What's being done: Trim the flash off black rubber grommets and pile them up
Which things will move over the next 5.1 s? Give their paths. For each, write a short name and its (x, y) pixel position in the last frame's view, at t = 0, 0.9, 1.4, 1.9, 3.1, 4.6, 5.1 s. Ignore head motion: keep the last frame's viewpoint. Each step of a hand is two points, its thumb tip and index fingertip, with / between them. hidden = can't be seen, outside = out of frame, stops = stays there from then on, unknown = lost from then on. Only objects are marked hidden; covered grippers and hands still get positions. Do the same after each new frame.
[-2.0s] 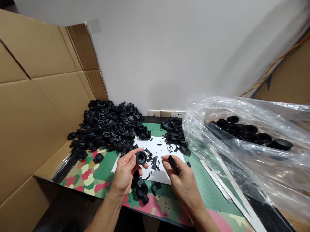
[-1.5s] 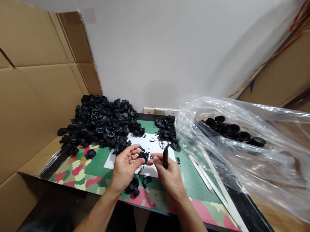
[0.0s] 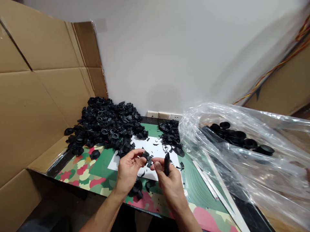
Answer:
black rubber grommet: (147, 157) (158, 163) (199, 135) hidden hidden hidden hidden
black rubber grommet: (137, 188) (137, 188) (142, 166) (135, 183) (137, 161) (140, 160) (137, 161)
black trimming tool: (167, 164) (169, 165) (227, 138) (238, 130) (143, 167) (149, 156) (144, 153)
left hand: (148, 155)/(146, 152) (143, 173)/(146, 168) (137, 166)/(145, 165) (133, 186)/(140, 178) (144, 157)/(143, 155) (141, 153)/(140, 155) (137, 151)/(133, 156)
right hand: (154, 161)/(151, 161) (157, 165)/(163, 168) (203, 133)/(204, 137) (220, 135)/(215, 134) (146, 161)/(144, 162) (144, 154)/(144, 160) (141, 154)/(142, 159)

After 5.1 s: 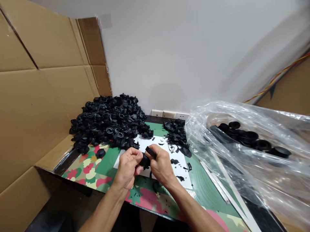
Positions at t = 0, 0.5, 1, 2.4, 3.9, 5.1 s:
black rubber grommet: (145, 161) (136, 163) (140, 160) (145, 159) (147, 164) (145, 159)
black trimming tool: (151, 153) (163, 135) (164, 159) (164, 161) (177, 142) (174, 143)
left hand: (145, 151)/(140, 155) (136, 159)/(134, 159) (138, 156)/(137, 154) (147, 159)/(144, 154) (150, 162)/(150, 165) (146, 157)/(147, 164)
right hand: (148, 153)/(149, 159) (158, 136)/(159, 141) (153, 157)/(152, 158) (150, 158)/(150, 161) (164, 139)/(169, 146) (170, 148)/(170, 151)

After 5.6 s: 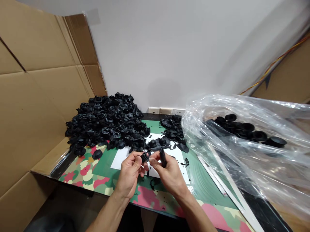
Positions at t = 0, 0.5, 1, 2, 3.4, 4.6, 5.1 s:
black rubber grommet: (144, 158) (148, 160) (144, 161) (149, 172) (151, 166) (148, 159) (140, 162)
black trimming tool: (163, 158) (164, 159) (158, 161) (178, 142) (158, 165) (161, 155) (179, 147)
left hand: (143, 155)/(144, 157) (148, 158)/(145, 155) (151, 166)/(148, 152) (153, 172)/(150, 167) (155, 159)/(156, 159) (147, 156)/(146, 160) (136, 160)/(140, 157)
right hand: (151, 158)/(152, 162) (153, 158)/(150, 156) (149, 161)/(150, 166) (173, 145)/(172, 146) (159, 156)/(154, 163) (156, 148)/(153, 153) (171, 143)/(171, 147)

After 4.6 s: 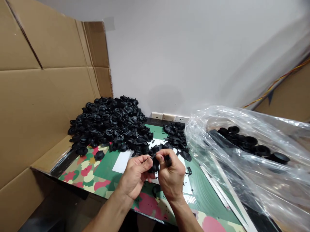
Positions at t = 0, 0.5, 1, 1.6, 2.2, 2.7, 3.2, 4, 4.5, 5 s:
black rubber grommet: (155, 164) (146, 166) (149, 163) (150, 168) (143, 162) (146, 165) (146, 164) (151, 165) (150, 168) (150, 169)
black trimming tool: (167, 160) (184, 154) (170, 170) (161, 170) (179, 165) (180, 168) (176, 170) (163, 166) (165, 166) (166, 180)
left hand: (155, 160)/(152, 164) (142, 164)/(145, 161) (152, 167)/(148, 157) (155, 174)/(158, 165) (148, 168)/(142, 159) (151, 171)/(145, 158) (151, 171)/(145, 158) (152, 169)/(149, 160) (151, 166)/(148, 159) (150, 165)/(145, 162)
right hand: (163, 153)/(159, 158) (177, 150)/(176, 154) (159, 165)/(157, 171) (158, 172)/(159, 178) (172, 165)/(175, 172) (174, 167)/(174, 170) (169, 167)/(165, 167) (155, 163)/(159, 171) (154, 165)/(155, 171) (155, 169)/(156, 174)

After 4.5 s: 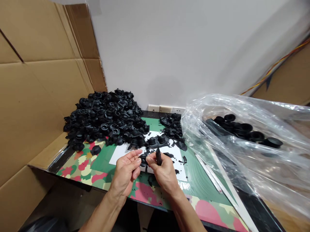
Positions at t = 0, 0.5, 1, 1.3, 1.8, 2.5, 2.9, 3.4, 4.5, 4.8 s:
black rubber grommet: (144, 160) (143, 161) (142, 164) (143, 166) (148, 164) (150, 168) (151, 164) (151, 162) stops
black trimming tool: (158, 157) (159, 170) (147, 178) (148, 175) (163, 175) (151, 177) (163, 170) (166, 170) (168, 168) (165, 166)
left hand: (144, 157)/(142, 152) (143, 157)/(139, 155) (142, 156)/(138, 152) (145, 160)/(143, 155) (148, 155)/(145, 152) (151, 159)/(149, 152) (152, 155)/(149, 150) (151, 153)/(147, 148) (150, 154)/(146, 151) (149, 153)/(145, 151)
right hand: (148, 157)/(149, 162) (149, 161)/(150, 165) (149, 165)/(141, 166) (152, 166)/(147, 173) (154, 165)/(152, 171) (159, 166)/(154, 172) (157, 165)/(156, 170) (156, 163)/(153, 167) stops

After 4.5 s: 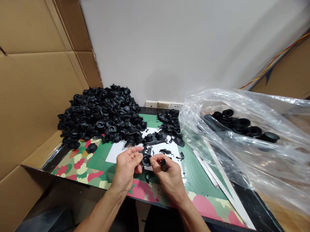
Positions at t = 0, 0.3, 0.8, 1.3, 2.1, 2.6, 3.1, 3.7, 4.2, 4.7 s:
black trimming tool: (164, 166) (161, 164) (150, 170) (154, 174) (155, 172) (161, 173) (150, 168) (164, 165) (160, 162) (162, 157)
left hand: (146, 152)/(142, 149) (145, 152)/(141, 149) (147, 153)/(142, 148) (146, 152)/(141, 149) (148, 156)/(144, 151) (147, 155)/(143, 151) (151, 157)/(146, 152) (149, 152)/(146, 154) (149, 152)/(145, 151) (149, 152)/(145, 151)

